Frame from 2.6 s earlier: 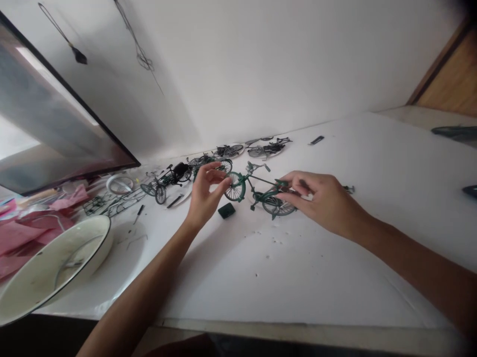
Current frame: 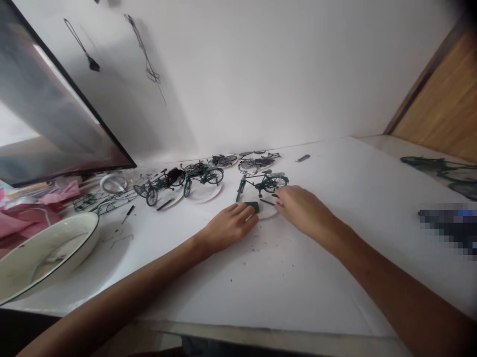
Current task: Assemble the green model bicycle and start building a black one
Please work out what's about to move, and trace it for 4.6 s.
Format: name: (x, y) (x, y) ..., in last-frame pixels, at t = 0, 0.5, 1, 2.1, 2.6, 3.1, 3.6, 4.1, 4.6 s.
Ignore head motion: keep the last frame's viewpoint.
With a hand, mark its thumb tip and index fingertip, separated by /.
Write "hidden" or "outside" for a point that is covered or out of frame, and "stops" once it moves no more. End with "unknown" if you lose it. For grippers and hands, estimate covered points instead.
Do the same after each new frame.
small green box: (252, 207) (241, 209) stops
green miniature pump: (268, 202) (255, 211) stops
paper plate of black bicycle parts: (256, 164) (256, 164) (256, 164) (289, 188) (286, 190) (280, 188) stops
miniature spoked wheel: hidden hidden (243, 155) (243, 155) (243, 155) (243, 155) (243, 154) (261, 154) (260, 154)
left hand: (251, 221)/(252, 221) (251, 219)/(252, 221) (232, 226)/(234, 229) (230, 226)/(231, 229) (230, 224)/(232, 229) (232, 228)/(236, 227) (235, 224)/(237, 225) (238, 231)/(237, 228) (233, 231)/(236, 229)
right hand: (282, 205)/(288, 208) (306, 181)/(309, 190) (273, 181)/(275, 174) (314, 195)/(314, 199) (308, 195)/(305, 194) (277, 160)/(290, 164) (245, 157)/(245, 154) (262, 155)/(263, 151) (261, 158)/(263, 156)

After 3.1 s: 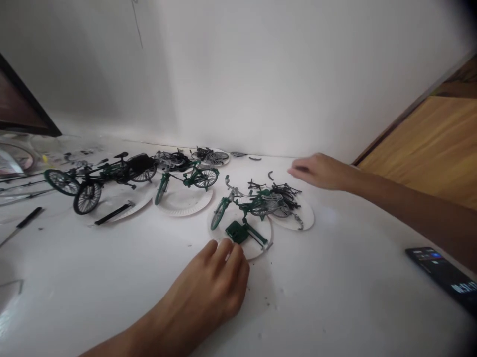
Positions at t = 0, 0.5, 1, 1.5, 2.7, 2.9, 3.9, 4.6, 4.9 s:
miniature spoked wheel: (238, 154) (236, 154) (257, 158) (256, 158) (277, 170) (286, 175) (278, 209) stops
curved black mudguard: (271, 176) (271, 176) (271, 176) (271, 176) (271, 176) (271, 176) (272, 174) (276, 179) (284, 179)
left hand: (234, 268)/(239, 264) (241, 264)/(241, 263) (248, 277)/(241, 267) (238, 275)/(238, 267) (218, 291)/(223, 280) (215, 290)/(221, 282) unknown
right hand: (289, 174)/(301, 181) (238, 158)/(237, 153) (259, 160)/(259, 156) (257, 163)/(258, 161) (275, 172)/(276, 171) (288, 177)/(285, 177) (274, 175)/(275, 172) (274, 181)/(275, 178) (280, 184)/(283, 182)

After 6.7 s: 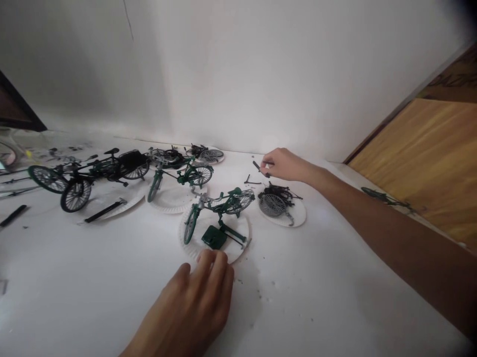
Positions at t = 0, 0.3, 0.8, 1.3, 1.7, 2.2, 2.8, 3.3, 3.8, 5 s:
black T-shaped bicycle part: (251, 180) (251, 180) (251, 180) (251, 180) (251, 180) (251, 181) (301, 186) hidden hidden hidden
left hand: (212, 280)/(225, 266) (213, 282)/(224, 269) (212, 285)/(223, 270) (204, 285)/(219, 272) (202, 278)/(218, 270) (201, 281)/(221, 269) (202, 280)/(219, 272) (209, 281)/(220, 271) (208, 283)/(216, 274) (220, 280)/(224, 264)
right hand: (266, 171)/(266, 175) (280, 191)/(285, 193) (260, 187)/(267, 190) (265, 196)/(262, 193) (284, 194)/(284, 196) (253, 185)/(253, 178) (296, 194)/(305, 199) (247, 187)/(250, 189) unknown

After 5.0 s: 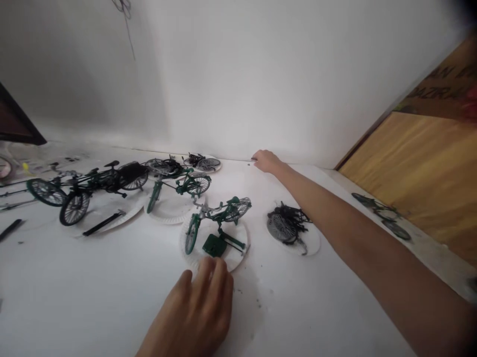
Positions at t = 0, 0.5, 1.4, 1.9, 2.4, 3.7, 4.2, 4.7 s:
green model bicycle: (217, 217) (217, 217) (217, 217) (250, 188) (258, 164) (259, 156) stops
white paper plate: (214, 245) (214, 245) (214, 245) (248, 210) (260, 182) (257, 170) stops
small green box: (214, 246) (214, 246) (214, 246) (244, 206) hidden (255, 170) stops
green miniature pump: (234, 243) (234, 243) (234, 243) (260, 210) (265, 183) hidden hidden hidden
paper plate of black bicycle parts: (291, 229) (291, 229) (294, 231) (296, 231) (297, 231) (259, 255) stops
black miniature pump: (287, 179) (287, 179) (287, 179) (287, 179) (287, 179) hidden (279, 183) (273, 181)
right hand: (252, 166)/(254, 161) (252, 170)/(253, 165) (319, 230)/(314, 233) (344, 241)/(337, 244) (341, 240)/(334, 242) (330, 232)/(327, 235) stops

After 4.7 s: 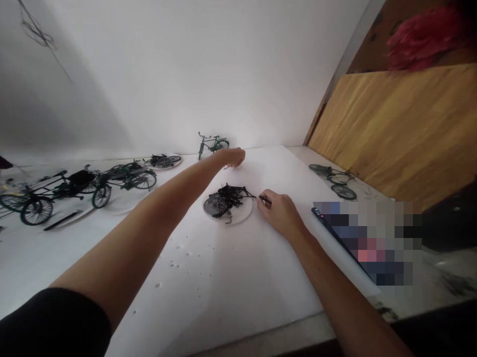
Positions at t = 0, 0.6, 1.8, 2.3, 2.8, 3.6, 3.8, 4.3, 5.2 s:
black miniature pump: (230, 166) (198, 162) (154, 224) (145, 221) (156, 228) (113, 205) (131, 209) (149, 221) (161, 216)
left hand: (242, 168)/(241, 165) (203, 160)/(210, 162) (176, 210)/(179, 211) (146, 214)/(154, 203) (152, 225)/(153, 216) (111, 190)/(110, 184) (124, 194)/(125, 190) (144, 211)/(147, 216) (153, 225)/(149, 225)
right hand: (259, 199)/(259, 203) (259, 198)/(259, 203) (209, 195)/(212, 198) (228, 203)/(227, 204) (159, 235)/(163, 232) (179, 224)/(175, 230) (194, 210)/(194, 214) (175, 217)/(172, 219) (169, 216)/(165, 220)

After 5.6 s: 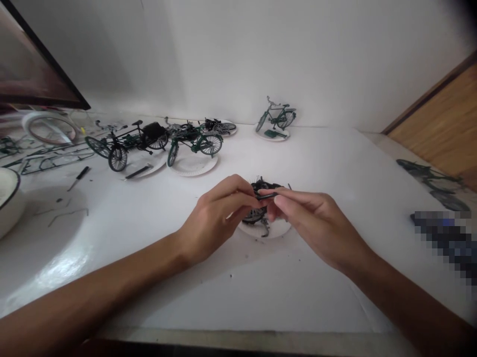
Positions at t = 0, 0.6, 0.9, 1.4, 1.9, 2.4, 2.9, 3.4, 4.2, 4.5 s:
black miniature pump: (265, 196) (270, 192) (267, 198) (270, 198) (265, 204) (271, 205) (264, 207) stops
left hand: (254, 207)/(267, 209) (252, 207)/(271, 203) (254, 207)/(265, 205) (256, 211)/(270, 207) (260, 209)/(259, 199) (265, 215)/(264, 198) (261, 211)/(271, 201) stops
right hand: (277, 198)/(261, 200) (280, 190)/(266, 184) (275, 199)/(259, 187) (272, 198)/(265, 187) (268, 208)/(263, 206) (278, 211)/(264, 204) (275, 207)/(261, 217) (275, 207)/(258, 213) (273, 208)/(259, 214) (272, 208)/(265, 225)

